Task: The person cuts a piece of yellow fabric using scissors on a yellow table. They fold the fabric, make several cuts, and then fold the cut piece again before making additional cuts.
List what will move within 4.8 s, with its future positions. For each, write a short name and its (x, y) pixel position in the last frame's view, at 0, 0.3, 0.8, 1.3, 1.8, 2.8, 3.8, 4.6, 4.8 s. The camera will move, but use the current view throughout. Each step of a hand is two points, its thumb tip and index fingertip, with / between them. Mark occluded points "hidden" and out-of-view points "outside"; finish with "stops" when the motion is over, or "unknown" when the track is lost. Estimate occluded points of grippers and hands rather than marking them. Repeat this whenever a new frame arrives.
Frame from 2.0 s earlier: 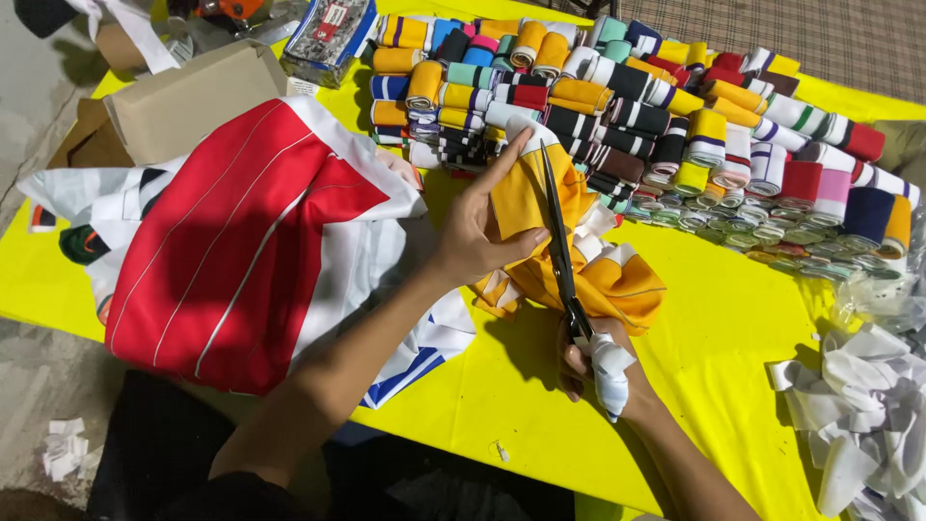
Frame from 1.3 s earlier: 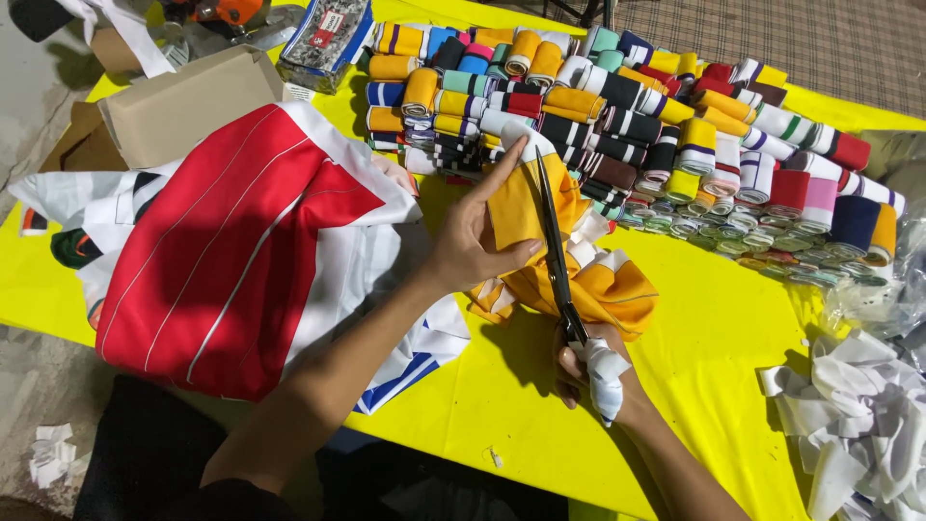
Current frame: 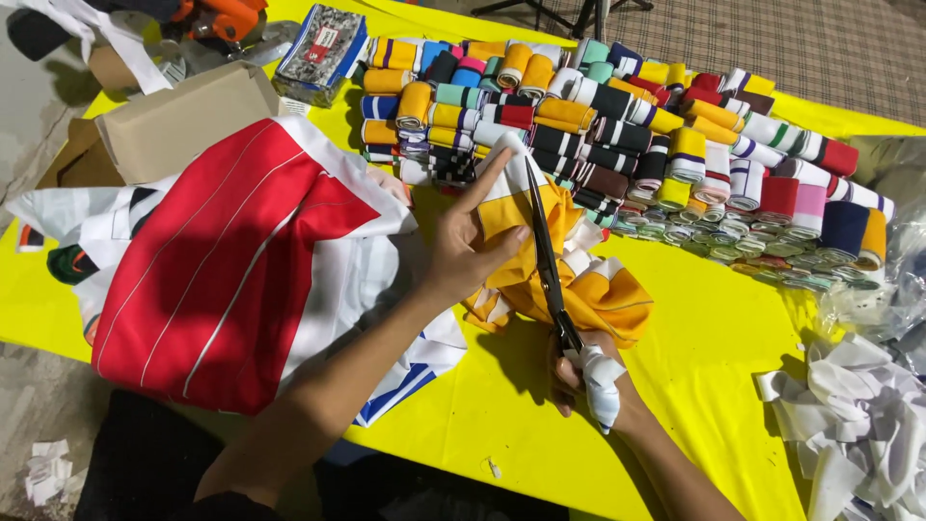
black scissors with cloth-wrapped handle: (556, 302) (554, 303) (552, 302) (552, 300) (559, 300) (600, 314) (619, 327) (610, 324) (609, 325)
yellow fabric strip with white edge: (506, 214) (506, 215) (505, 216) (504, 215) (511, 219) (485, 229) (505, 231) (517, 248) (517, 249)
crumpled yellow and white fabric: (584, 292) (584, 292) (584, 292) (584, 292) (584, 292) (553, 286) (557, 289) (560, 296) (560, 297)
left hand: (525, 229)/(508, 153) (526, 230)/(506, 153) (528, 234)/(507, 156) (527, 234)/(507, 157) (536, 239)/(515, 151) (492, 196)/(506, 172) (523, 241)/(537, 189) (547, 274)/(559, 223) (548, 274)/(560, 231)
right hand: (552, 344)/(574, 374) (553, 337)/(569, 375) (542, 354)/(567, 375) (539, 355)/(571, 366) (549, 355)/(570, 375) (639, 356)/(628, 387) (660, 384)/(648, 373) (633, 381)/(648, 395) (630, 381)/(646, 396)

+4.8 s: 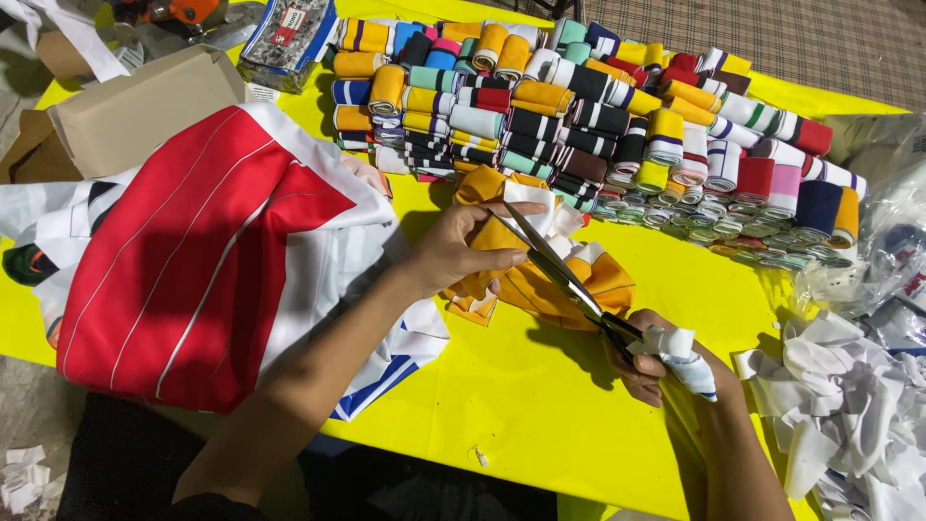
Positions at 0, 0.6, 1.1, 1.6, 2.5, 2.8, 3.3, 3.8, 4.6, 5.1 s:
black scissors with cloth-wrapped handle: (593, 308) (589, 308) (584, 306) (580, 306) (571, 303) (569, 302) (580, 290) (518, 282) (604, 325) (604, 325)
yellow fabric strip with white edge: (499, 234) (497, 236) (498, 236) (499, 237) (502, 244) (503, 249) (500, 232) (514, 299) (627, 304) (586, 287)
crumpled yellow and white fabric: (544, 282) (542, 282) (541, 282) (540, 283) (543, 284) (543, 285) (542, 272) (579, 273) stops
left hand: (531, 259)/(542, 215) (531, 259)/(537, 227) (532, 260)/(537, 227) (534, 260)/(542, 221) (538, 272)/(549, 220) (542, 280)/(556, 219) (519, 240)/(507, 226) (573, 392)/(559, 343) (637, 298)/(657, 244) (574, 308)/(592, 345)
right hand: (614, 364)/(630, 378) (612, 361)/(631, 378) (614, 354)/(626, 370) (601, 359)/(625, 384) (591, 349)/(609, 383) (589, 347)/(610, 386) (581, 355)/(615, 354) (573, 345)/(571, 323) (564, 352)/(554, 318) (660, 268)/(637, 272)

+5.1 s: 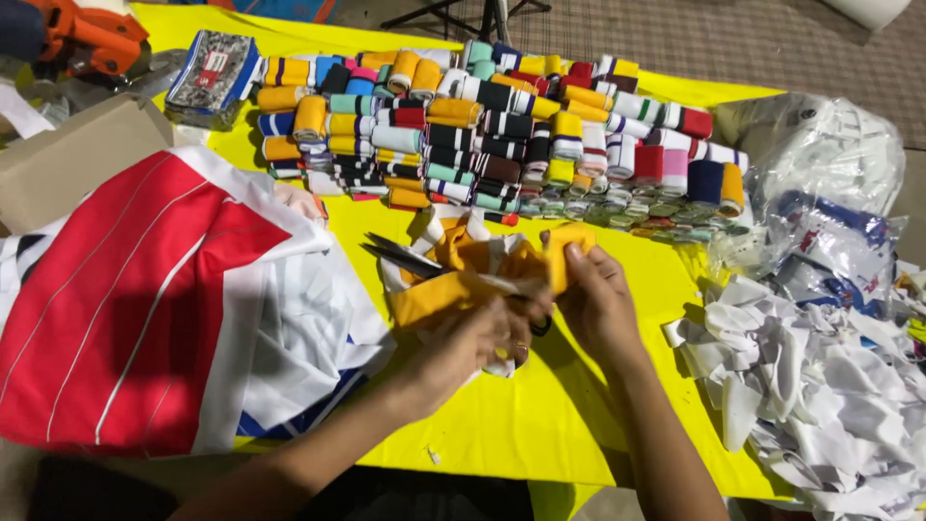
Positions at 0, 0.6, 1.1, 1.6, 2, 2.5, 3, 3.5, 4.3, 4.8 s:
yellow fabric strip with white edge: (506, 278) (504, 270) (546, 250) (529, 299) (544, 341) (509, 297) (533, 283) (511, 274) (485, 270) (481, 257)
left hand: (496, 298)/(520, 330) (512, 219)/(566, 216) (476, 215)/(502, 238) (594, 279)/(572, 341) (583, 395)/(582, 446) (517, 272)/(515, 242) (491, 265)/(506, 236) (489, 252)/(500, 242) (470, 232)/(459, 214) (469, 246)/(476, 257)
right hand: (569, 251)/(551, 258) (539, 287)/(537, 298) (648, 243)/(632, 255) (552, 281)/(548, 311) (556, 309)/(546, 298) (498, 313)/(516, 327) (565, 259)/(563, 280) (505, 298)/(527, 313) (515, 260)/(512, 287) (491, 253)/(489, 258)

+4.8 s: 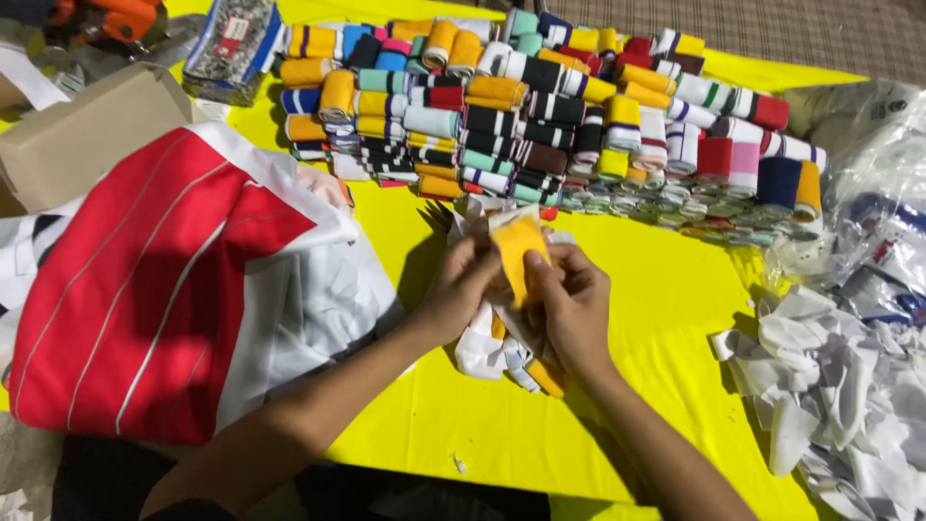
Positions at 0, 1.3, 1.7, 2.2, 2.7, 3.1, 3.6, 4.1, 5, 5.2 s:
yellow fabric strip with white edge: (521, 260) (516, 277) (524, 273) (517, 275) (523, 274) (521, 276) (502, 271) (477, 262) (534, 314) (546, 300)
left hand: (510, 248)/(516, 260) (516, 227)/(543, 236) (512, 241)/(538, 263) (515, 255)/(557, 232) (541, 251)/(565, 269) (507, 252)/(530, 245) (408, 157)/(444, 139) (313, 167)/(341, 145) (440, 258)/(449, 227) (522, 285)/(547, 251)
right hand: (532, 256)/(529, 261) (539, 267)/(543, 266) (546, 256)/(547, 252) (533, 261)/(541, 259) (538, 258)/(542, 255) (508, 277)/(531, 251) (559, 370)/(565, 384) (644, 352)/(636, 365) (603, 307)/(609, 311) (558, 288)/(563, 295)

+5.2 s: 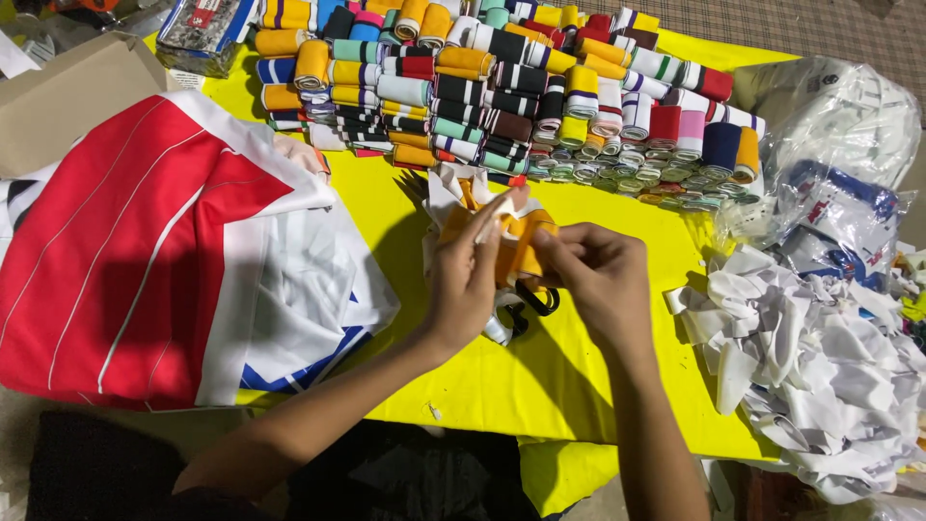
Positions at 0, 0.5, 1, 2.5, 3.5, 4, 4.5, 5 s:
yellow fabric strip with white edge: (518, 246) (525, 244) (536, 236) (492, 249) (492, 273) (489, 266) stops
left hand: (496, 229)/(519, 198) (519, 248)/(532, 201) (521, 268)/(533, 206) (505, 317)/(504, 316) (501, 219)/(503, 214) (481, 203)/(494, 203) (486, 215)/(499, 199) (470, 207)/(489, 205)
right hand: (529, 235)/(534, 244) (525, 228)/(519, 241) (526, 236)/(515, 241) (551, 172)/(530, 162) (508, 212)/(496, 198) (513, 207)/(506, 196) (501, 227)/(497, 207) (513, 217)/(501, 203)

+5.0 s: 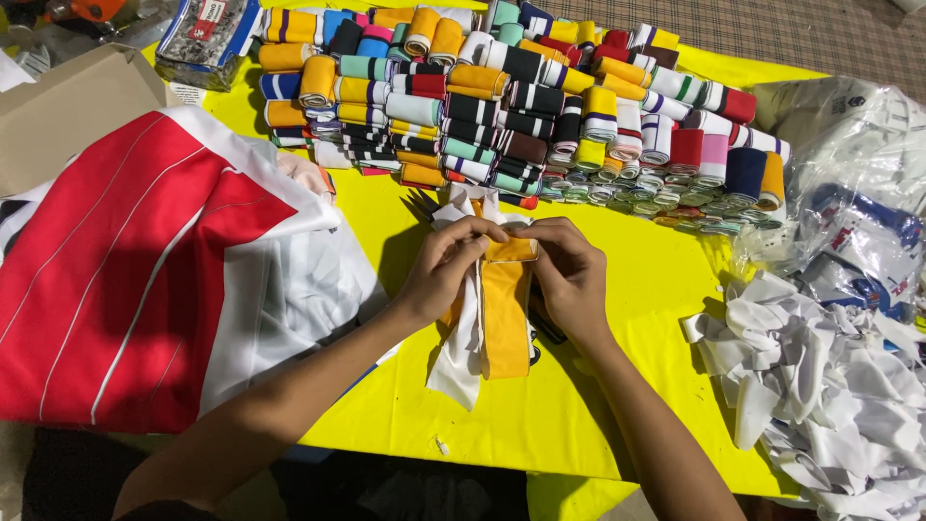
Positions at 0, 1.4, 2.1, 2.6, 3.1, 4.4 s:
yellow fabric strip with white edge: (506, 294) (503, 284) (508, 270) (516, 263) (496, 232) (506, 245)
left hand: (485, 235)/(506, 233) (498, 244)/(506, 227) (503, 249)/(506, 213) (494, 248)/(511, 229) (495, 238)/(505, 214) (503, 246)/(510, 220)
right hand: (529, 245)/(517, 232) (522, 251)/(514, 233) (524, 250)/(529, 220) (538, 248)/(533, 235) (514, 260)/(526, 190) (524, 248)/(537, 219)

